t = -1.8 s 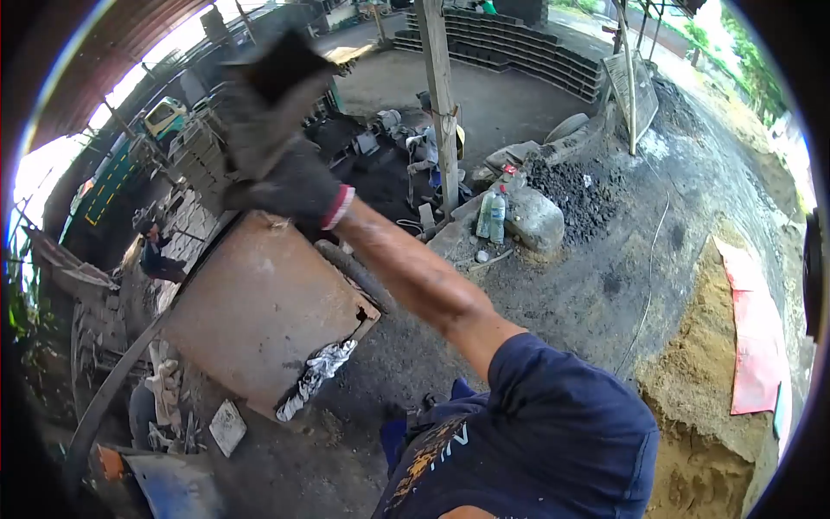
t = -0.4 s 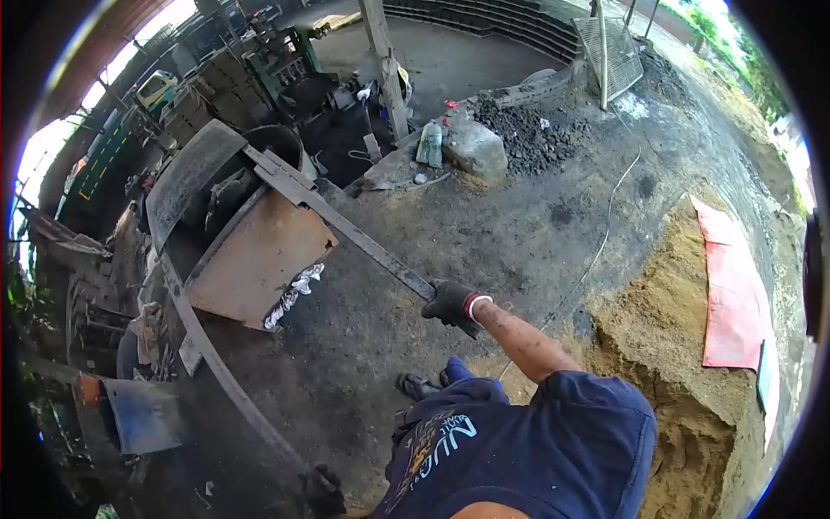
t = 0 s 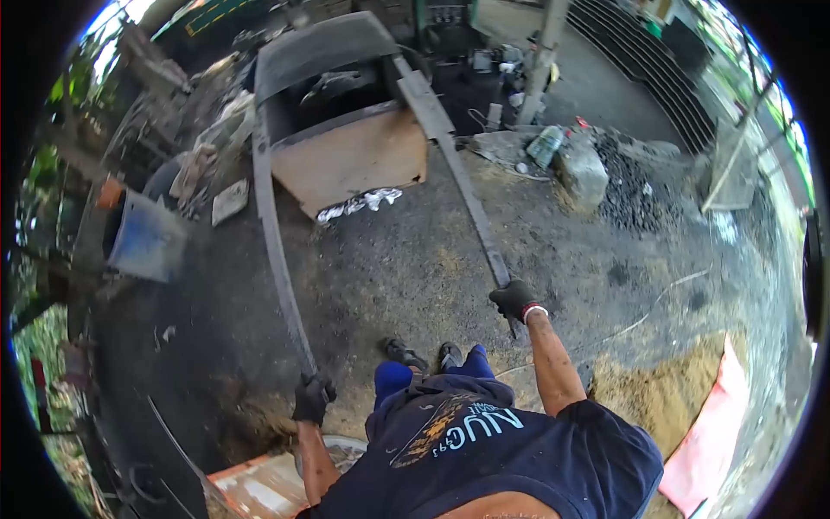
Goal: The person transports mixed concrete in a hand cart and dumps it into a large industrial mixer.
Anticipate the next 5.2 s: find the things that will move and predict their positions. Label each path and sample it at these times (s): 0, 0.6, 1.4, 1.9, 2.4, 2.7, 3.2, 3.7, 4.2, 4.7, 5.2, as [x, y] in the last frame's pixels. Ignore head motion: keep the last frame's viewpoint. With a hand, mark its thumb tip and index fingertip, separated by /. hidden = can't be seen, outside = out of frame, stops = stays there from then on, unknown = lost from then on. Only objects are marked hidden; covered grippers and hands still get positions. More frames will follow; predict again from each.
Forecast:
metal hand cart with long handles: [344, 136] [303, 130] [304, 135] [249, 176] [228, 173] [214, 162] [164, 172] [146, 158] [157, 126] [180, 102] [203, 107]
cart's hinged grey metal flap: [324, 52] [281, 54] [278, 58] [219, 96] [219, 74] [215, 65] [167, 89] [153, 85] [171, 61] [200, 40] [237, 40]
left hand: [322, 376]/[322, 375] [277, 355]/[281, 359] [290, 357]/[293, 359] [218, 384]/[220, 376] [165, 373]/[170, 364] [137, 351]/[145, 345] [107, 294]/[114, 289] [91, 247]/[97, 244] [109, 184]/[116, 176] [131, 143]/[137, 137] [141, 129]/[147, 125]
right hand: [490, 296]/[497, 302] [473, 301]/[484, 309] [451, 223]/[462, 231] [397, 287]/[407, 294] [311, 274]/[318, 292] [277, 282]/[282, 291] [188, 291]/[192, 298] [140, 276]/[146, 285] [128, 232]/[132, 239] [130, 201]/[131, 209] [133, 193]/[134, 198]

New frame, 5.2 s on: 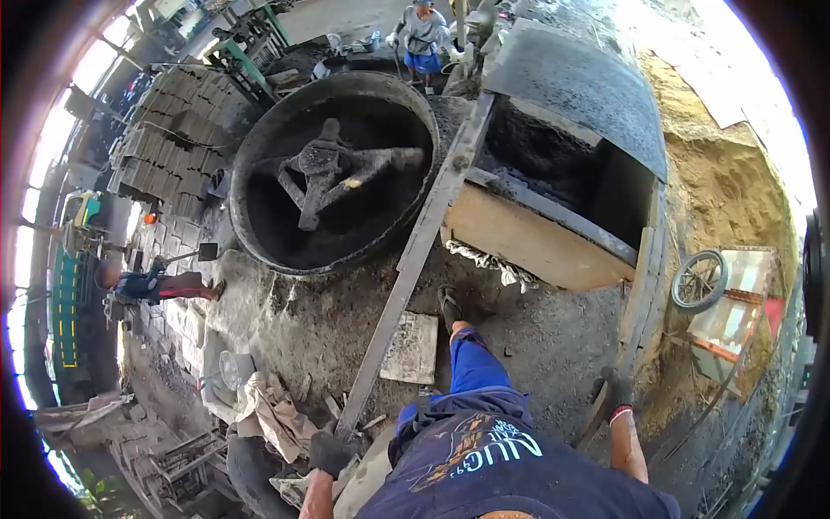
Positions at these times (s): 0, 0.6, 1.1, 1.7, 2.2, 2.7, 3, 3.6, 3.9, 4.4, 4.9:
metal hand cart with long handles: [551, 214] [556, 153] [576, 95] [605, 64] [630, 49] [644, 43] [638, 41] [643, 18] [637, 11] outside outside
cart's hinged grey metal flap: [581, 91] [598, 63] [610, 33] [624, 21] [644, 17] [653, 17] [646, 14] [647, 2] outside outside outside
left hand: [355, 442]/[339, 429] [327, 330]/[313, 315] [378, 202]/[368, 192] [475, 121]/[464, 120] [542, 81]/[532, 78] [597, 73]/[587, 71] [588, 69]/[581, 66] [614, 36]/[610, 36] [608, 28]/[605, 28] [598, 2]/[592, 0] outside
right hand: [604, 372]/[602, 374] [588, 305]/[587, 310] [587, 263]/[586, 268] [618, 217]/[620, 223] [660, 157]/[655, 163] [680, 142]/[683, 148] [671, 129]/[673, 134] [673, 79]/[675, 83] [667, 61]/[669, 65] [649, 32]/[647, 36] [628, 13]/[627, 16]

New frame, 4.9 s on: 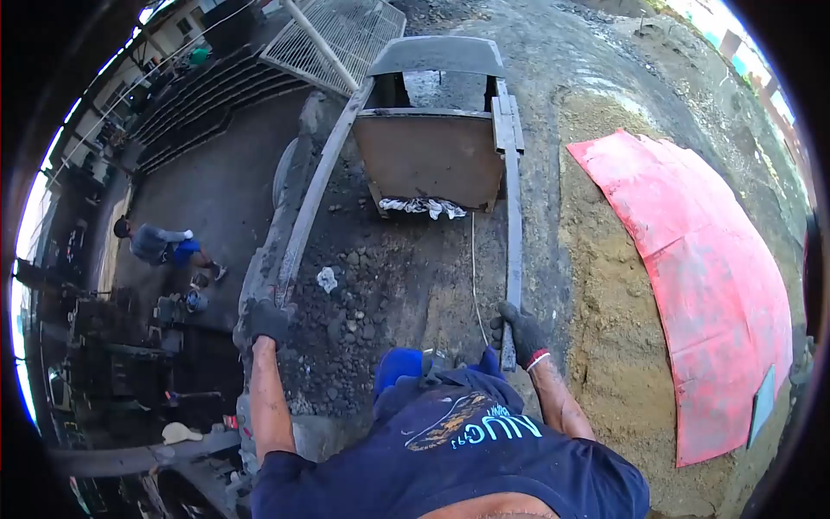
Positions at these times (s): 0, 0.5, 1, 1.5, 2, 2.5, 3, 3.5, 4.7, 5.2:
metal hand cart with long handles: [428, 132] [418, 51] [432, 17] outside outside outside outside outside outside outside
cart's hinged grey metal flap: [437, 56] [426, 11] outside outside outside outside outside outside outside outside
left hand: [293, 308]/[270, 287] [311, 141]/[300, 132] [347, 72]/[341, 69] [387, 34]/[383, 34] [405, 6]/[408, 9] [441, 5]/[440, 6] [458, 2]/[457, 4] [468, 1]/[465, 3] [472, 6]/[468, 9] [502, 11]/[500, 14]
right hand: [506, 305]/[503, 309] [458, 139]/[459, 146] [454, 73]/[455, 80] [470, 37]/[471, 43] [487, 18]/[489, 23] [513, 15]/[514, 20] [520, 14]/[522, 17] [513, 8]/[515, 9] [534, 31]/[534, 32] [536, 14]/[537, 16]

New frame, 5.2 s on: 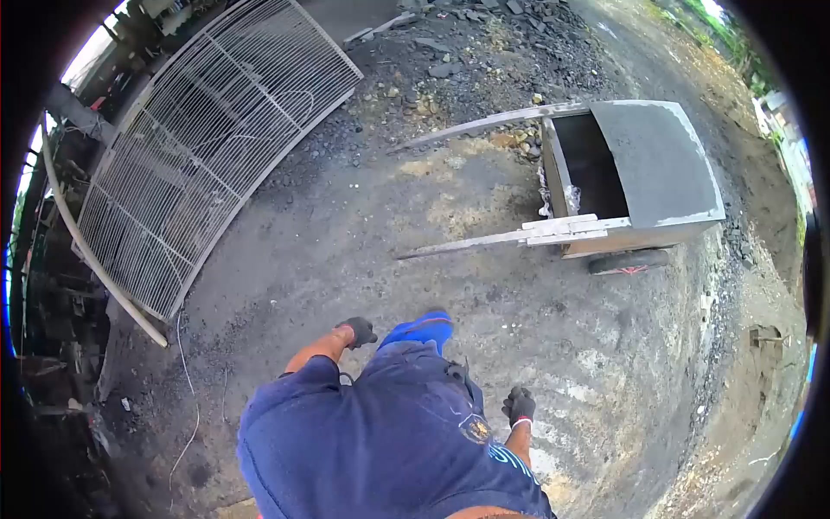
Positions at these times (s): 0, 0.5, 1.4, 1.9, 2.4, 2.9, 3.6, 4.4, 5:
metal hand cart with long handles: [607, 179] [614, 175] [627, 175] stops
cart's hinged grey metal flap: [658, 162] [658, 162] [665, 162] [658, 164] [679, 162] [726, 158] [751, 157] [757, 164] [720, 187]
left hand: [374, 342]/[369, 337] [508, 248]/[502, 241] [590, 181]/[571, 184] [621, 183]/[623, 186] [653, 170]/[645, 175] [749, 151]/[740, 138] [726, 141]/[716, 134] [760, 144]/[759, 136] [737, 169]/[733, 171]
right hand: [511, 391]/[515, 387] [551, 376]/[551, 376] [683, 193]/[689, 187] [669, 204]/[674, 195] [699, 215]/[704, 199] [744, 204]/[749, 189] [765, 207]/[763, 205] [775, 212]/[775, 214] [736, 229]/[731, 229]

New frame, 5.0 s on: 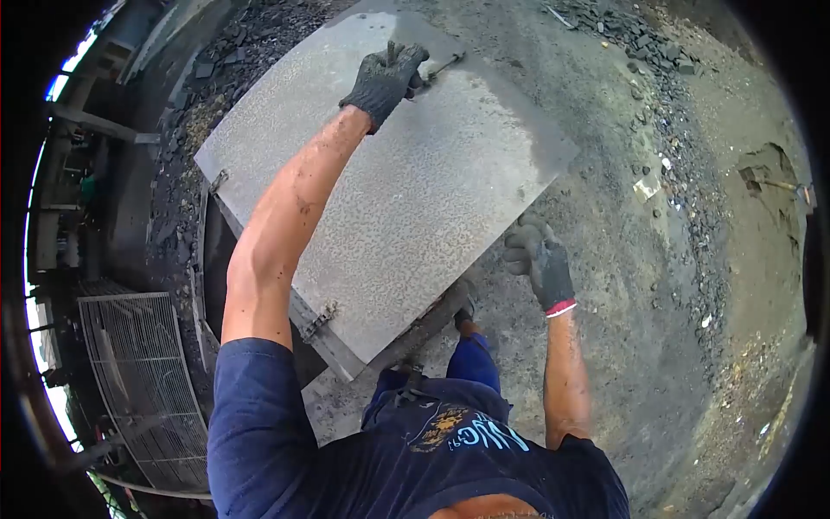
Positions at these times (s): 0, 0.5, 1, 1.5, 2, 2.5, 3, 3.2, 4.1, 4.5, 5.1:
metal hand cart with long handles: [279, 292] [279, 292] [279, 292] [279, 292] [279, 292] [279, 292] [279, 292] [279, 292] [285, 282] [285, 287] [276, 317]
cart's hinged grey metal flap: [389, 188] [358, 234] [361, 216] [360, 219] [358, 216] [313, 233] hidden hidden hidden hidden hidden
left hand: [422, 54]/[429, 62] [408, 193]/[401, 193] [405, 220]/[411, 218] [404, 219]/[405, 217] [411, 199]/[410, 188] [308, 189]/[309, 154] [276, 478]/[244, 467] [281, 487]/[256, 486] [341, 495]/[341, 489] [281, 499]/[287, 497] [253, 488]/[255, 484]
right hand: [531, 229]/[521, 227] [515, 300]/[520, 291] [424, 261]/[430, 249] [425, 262]/[429, 252] [428, 259]/[429, 250] [479, 297]/[485, 296] [340, 414]/[349, 412] [271, 483]/[265, 474] [248, 446]/[249, 438] [244, 436]/[248, 429] [249, 443]/[253, 439]

